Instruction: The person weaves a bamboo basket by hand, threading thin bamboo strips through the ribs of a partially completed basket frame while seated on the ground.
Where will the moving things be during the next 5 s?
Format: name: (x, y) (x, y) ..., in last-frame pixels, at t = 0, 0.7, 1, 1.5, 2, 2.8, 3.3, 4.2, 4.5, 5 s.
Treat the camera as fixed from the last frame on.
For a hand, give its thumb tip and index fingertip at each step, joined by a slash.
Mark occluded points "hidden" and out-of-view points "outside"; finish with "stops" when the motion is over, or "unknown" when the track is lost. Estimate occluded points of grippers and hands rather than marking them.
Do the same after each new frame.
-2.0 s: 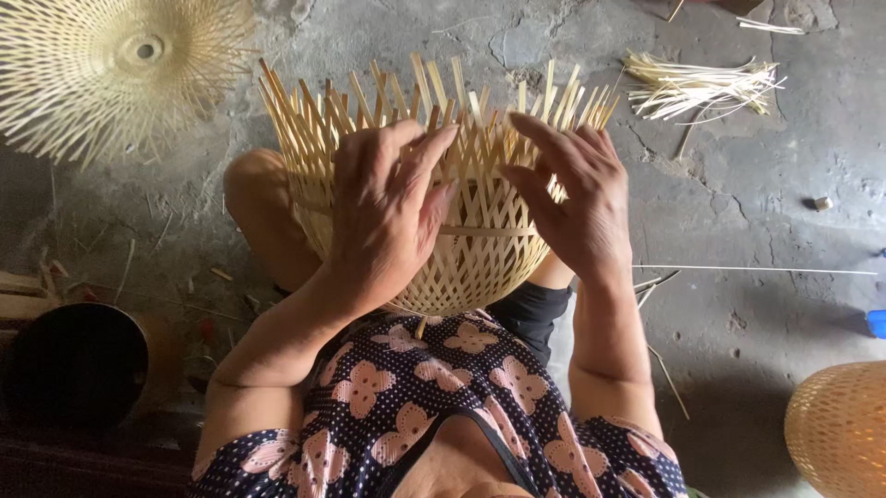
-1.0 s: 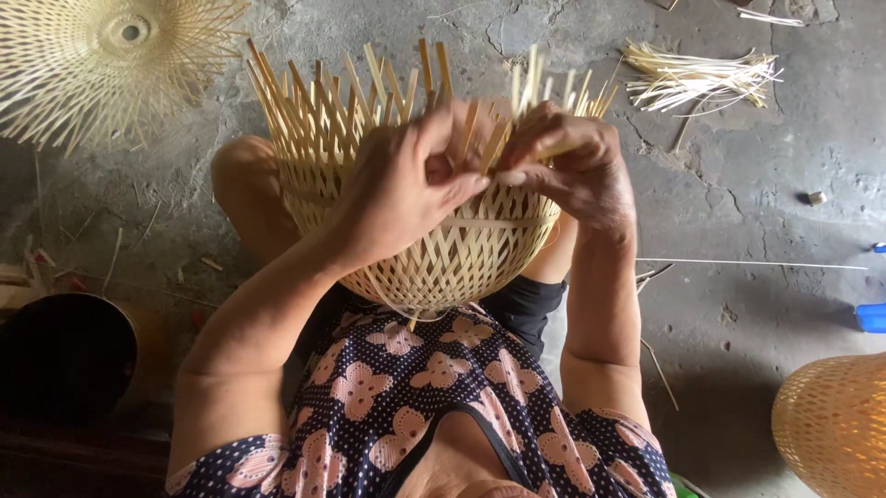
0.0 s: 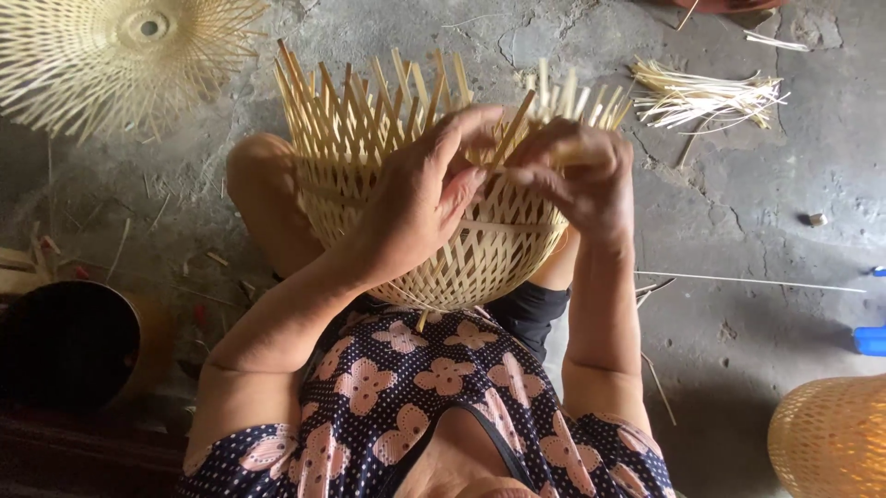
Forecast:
partially woven bamboo basket: (446, 201) (438, 193) (431, 194) (430, 190) (427, 194) (434, 192) (437, 193) (430, 196) (429, 190) (434, 189)
left hand: (489, 167)/(495, 135) (439, 247)/(431, 211) (439, 259)/(436, 216) (429, 265)/(416, 221) (436, 274)/(423, 231) (427, 277)/(429, 234) (428, 272)/(421, 233) (418, 266)/(416, 228) stops
right hand: (526, 174)/(527, 165) (484, 160)/(509, 156) (480, 164)/(504, 158) (489, 157)/(491, 144) (463, 181)/(471, 135) (473, 169)/(469, 135) (450, 167)/(460, 132) (458, 203)/(457, 175) (509, 201)/(546, 135) (471, 256)/(497, 175)

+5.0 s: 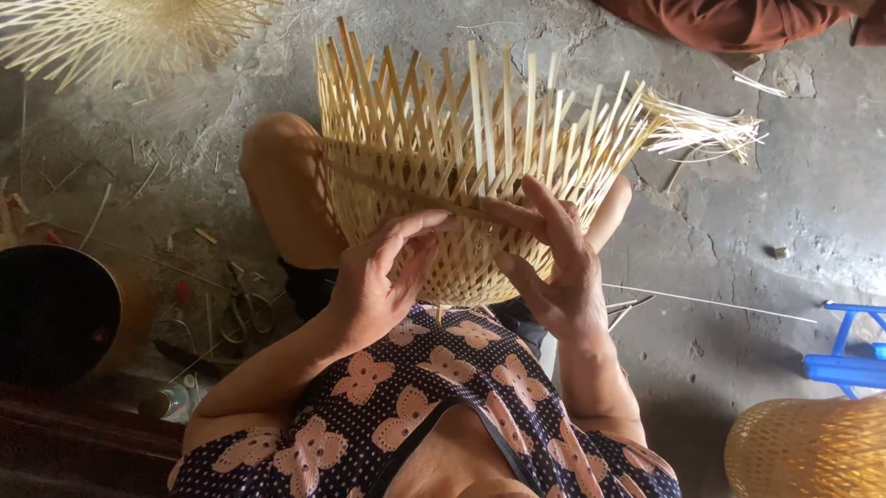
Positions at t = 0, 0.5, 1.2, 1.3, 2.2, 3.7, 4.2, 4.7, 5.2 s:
partially woven bamboo basket: (464, 183) (460, 187) (456, 183) (455, 175) (453, 166) (454, 167) (458, 181) (466, 194) (478, 198)
left hand: (433, 252)/(438, 215) (428, 247)/(429, 216) (490, 229)/(502, 179) (489, 227)/(501, 176) (510, 268)/(536, 221) (481, 240)/(493, 189) (418, 218)/(404, 182) (390, 223)/(372, 191) (373, 207)/(342, 182)
right hand: (493, 253)/(532, 176) (609, 210)/(629, 195) (594, 217)/(604, 208) (581, 209)/(588, 203) (544, 193)/(561, 180) (528, 245)/(538, 240) (539, 190)/(549, 196) (609, 217)/(606, 224) (625, 308)/(628, 309)

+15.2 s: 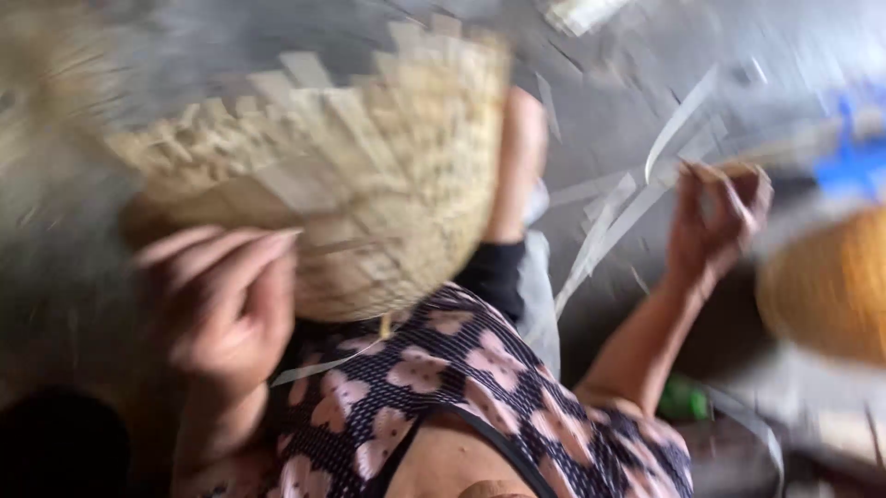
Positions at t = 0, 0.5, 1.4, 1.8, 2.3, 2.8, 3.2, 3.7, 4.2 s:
partially woven bamboo basket: (346, 187) (346, 187) (347, 225) (360, 219) (351, 226) (345, 221) (346, 210) (350, 220) (327, 217)
long flat bamboo strip: (699, 169) (449, 269) (378, 201) (377, 200) (362, 231) (397, 241) (418, 191) (403, 200) (411, 202)
left hand: (286, 236)/(278, 234) (303, 334)/(311, 321) (280, 252)/(193, 195) (282, 255)/(168, 193) (349, 257)/(313, 225) (365, 264)/(328, 240) (341, 271)/(346, 260) (295, 255)/(232, 233) (332, 243)/(319, 223)
right hand: (687, 169)/(693, 169) (440, 282)/(428, 264) (322, 226)/(332, 186) (327, 240)/(361, 215) (358, 248)/(322, 220) (379, 239)/(350, 131) (409, 187)/(416, 194) (389, 207)/(403, 201) (386, 220)/(400, 207)

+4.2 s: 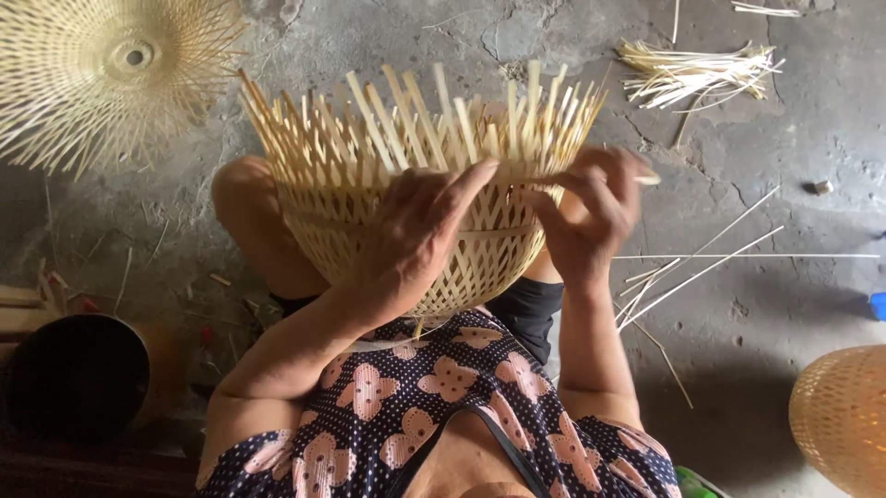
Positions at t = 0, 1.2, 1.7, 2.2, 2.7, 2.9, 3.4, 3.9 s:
partially woven bamboo basket: (422, 194) (419, 208) (534, 217) (500, 218) (447, 194) (434, 197) (444, 201) (437, 207)
long flat bamboo strip: (547, 180) (650, 285) (733, 177) (655, 191) (590, 175) (580, 178) (556, 185) (538, 191)
left hand: (462, 199)/(484, 168) (478, 226)/(500, 201) (542, 218)/(550, 215) (499, 216)/(509, 212) (506, 184)/(512, 136) (506, 167)/(490, 131) (434, 172)/(430, 139) (438, 186)/(428, 169)
right hand: (515, 192)/(529, 185) (493, 203)/(513, 170) (535, 223)/(532, 210) (537, 200)/(542, 168) (541, 181)/(550, 175) (532, 184)/(543, 178) (536, 183)/(551, 179) (541, 188)/(557, 188)

